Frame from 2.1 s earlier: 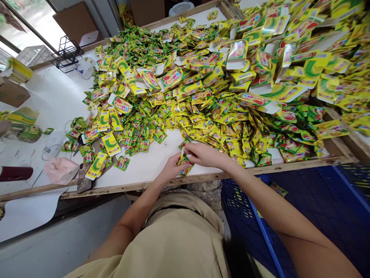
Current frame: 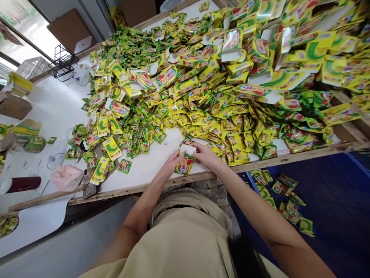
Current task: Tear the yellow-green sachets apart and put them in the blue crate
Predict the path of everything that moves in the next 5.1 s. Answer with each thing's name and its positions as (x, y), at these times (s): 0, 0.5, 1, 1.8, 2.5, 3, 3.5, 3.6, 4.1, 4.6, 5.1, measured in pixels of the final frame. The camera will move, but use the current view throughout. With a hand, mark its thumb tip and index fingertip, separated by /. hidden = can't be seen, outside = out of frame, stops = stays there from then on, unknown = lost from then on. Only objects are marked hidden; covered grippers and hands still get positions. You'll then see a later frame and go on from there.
small yellow-green carton: (185, 164) (178, 167) (180, 168) (180, 167) (180, 168) hidden hidden hidden hidden hidden hidden
green sachet: hidden hidden (188, 142) (188, 142) (188, 142) (188, 142) (187, 149) (189, 153) (182, 153) stops
yellow-green sachet: hidden hidden hidden hidden hidden hidden (154, 147) (154, 141) (170, 142) (178, 147) (178, 151)
left hand: (185, 155)/(189, 152) (174, 158)/(176, 154) (176, 160)/(175, 157) (175, 156)/(176, 154) (175, 162)/(177, 158) (148, 150)/(143, 143) (156, 145)/(156, 142) (159, 142)/(155, 139) (166, 142)/(164, 145) (186, 155)/(176, 150) (186, 158)/(180, 150)
right hand: (187, 151)/(187, 151) (173, 154)/(173, 152) (181, 160)/(178, 158) (181, 156)/(179, 156) (179, 161)/(175, 158) (249, 160)/(243, 155) (191, 153)/(185, 150) (193, 154)/(189, 154) (183, 148)/(185, 147) (180, 149)/(187, 149) (189, 152)/(177, 151)

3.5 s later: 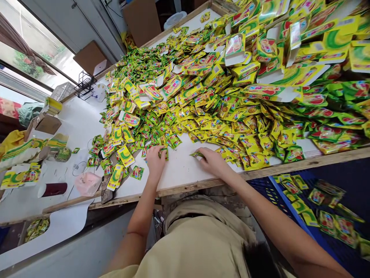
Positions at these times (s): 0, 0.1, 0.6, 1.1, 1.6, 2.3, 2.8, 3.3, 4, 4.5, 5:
small yellow-green carton: (125, 156) (125, 156) (125, 156) (125, 156) (125, 156) (125, 156) (125, 156) (125, 156) (147, 149) (190, 162) (193, 162)
green sachet: (197, 154) (200, 158) (191, 158) (190, 158) (191, 160) (192, 163) (193, 165) (195, 166) (205, 159) (212, 155) (206, 151)
yellow-green sachet: (164, 153) (164, 147) (179, 148) (186, 153) (187, 156) (191, 159) (191, 161) (196, 163) (205, 156) (212, 153) (206, 148)
left hand: (166, 151)/(165, 148) (169, 148)/(165, 145) (174, 148)/(173, 151) (194, 160)/(184, 155) (196, 163)/(189, 156) (195, 164)/(188, 157) (193, 164)/(186, 155) (191, 161)/(188, 165) (155, 151)/(137, 138) (192, 174)/(189, 152) (196, 170)/(194, 155)
right hand: (201, 158)/(195, 155) (203, 158)/(200, 159) (192, 153)/(194, 152) (189, 154)/(196, 154) (199, 157)/(186, 157) (199, 155)/(198, 160) (199, 158)/(197, 162) (192, 169)/(196, 167) (201, 158)/(205, 154) (211, 156)/(213, 153) (207, 152)/(202, 146)

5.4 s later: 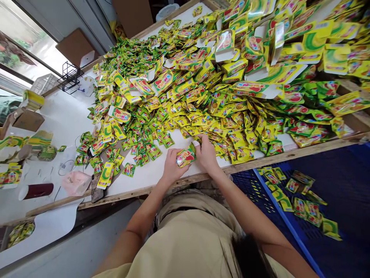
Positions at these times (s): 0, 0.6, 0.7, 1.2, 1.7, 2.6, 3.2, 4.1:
small yellow-green carton: (185, 158) (184, 156) (184, 155) (184, 154) (185, 156) (190, 157) (192, 162) (193, 163)
left hand: (189, 164)/(183, 151) (187, 162)/(180, 151) (187, 161)/(180, 150) (189, 159)/(180, 148) (187, 161)/(181, 149) (193, 162)/(187, 149) (196, 158)/(191, 156) (197, 160)/(194, 157)
right hand: (196, 142)/(195, 137) (195, 152)/(187, 144) (194, 148)/(188, 140) (190, 149)/(190, 144) (191, 151)/(198, 152) (194, 149)/(196, 149) (197, 147)/(190, 151) (195, 151)/(192, 156)

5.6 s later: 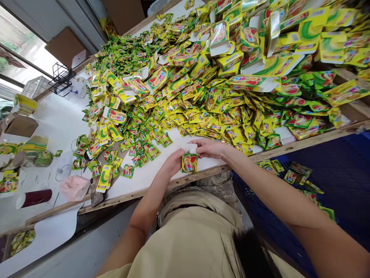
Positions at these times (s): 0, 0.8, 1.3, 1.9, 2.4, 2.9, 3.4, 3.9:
small yellow-green carton: (190, 162) (188, 164) (187, 164) (186, 165) (186, 166) (218, 164) hidden hidden
left hand: (187, 149)/(191, 148) (187, 155)/(185, 152) (184, 151)/(183, 151) (183, 154)/(181, 154) (183, 161)/(180, 159) (176, 155)/(173, 148) (163, 154)/(158, 147) (169, 139)/(164, 136)
right hand: (192, 155)/(190, 149) (190, 155)/(189, 154) (187, 152)/(191, 152) (187, 156)/(187, 154) (186, 158)/(187, 156) (214, 155)/(209, 154) (183, 148)/(177, 147) (217, 147)/(208, 140)

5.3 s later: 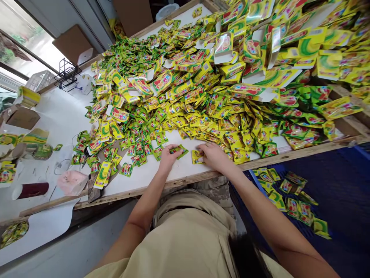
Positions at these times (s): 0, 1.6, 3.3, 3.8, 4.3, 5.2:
green sachet: (179, 151) (180, 152) (199, 144) (194, 149) stops
yellow sachet: (198, 157) (184, 154) (199, 146) (194, 153) stops
left hand: (185, 150)/(180, 148) (185, 150)/(186, 148) (175, 153)/(180, 151) (177, 154)/(181, 152) stops
right hand: (206, 155)/(198, 150) (189, 153)/(189, 143) (201, 145)/(203, 139) (196, 151)/(200, 150) (196, 153)/(196, 151) (196, 152)/(187, 142)

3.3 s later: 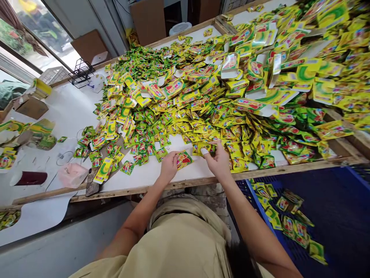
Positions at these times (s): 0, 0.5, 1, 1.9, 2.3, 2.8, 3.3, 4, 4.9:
small yellow-green carton: (183, 160) (184, 161) (185, 162) (185, 162) (185, 163) (186, 164) (184, 167) (191, 166) (192, 168)
green sachet: (201, 148) (196, 153) (197, 156) (195, 154) (194, 154) (195, 155) (188, 156) (192, 155) hidden
yellow sachet: (201, 151) (196, 156) (196, 158) (195, 156) (195, 156) (195, 157) (188, 158) (192, 158) hidden
left hand: (177, 155)/(182, 154) (179, 156)/(182, 155) (179, 157)/(184, 156) (180, 156)/(184, 156) (181, 156)/(184, 156) (185, 160)/(185, 157) (193, 166)/(193, 161) (203, 166)/(196, 156) (201, 164)/(197, 157)
right hand: (203, 150)/(205, 144) (198, 155)/(201, 155) (198, 157)/(197, 156) (197, 157)/(190, 146) (203, 156)/(191, 147) (197, 157)/(190, 149) (196, 155)/(186, 152) (196, 154)/(192, 154) (199, 155)/(190, 156)

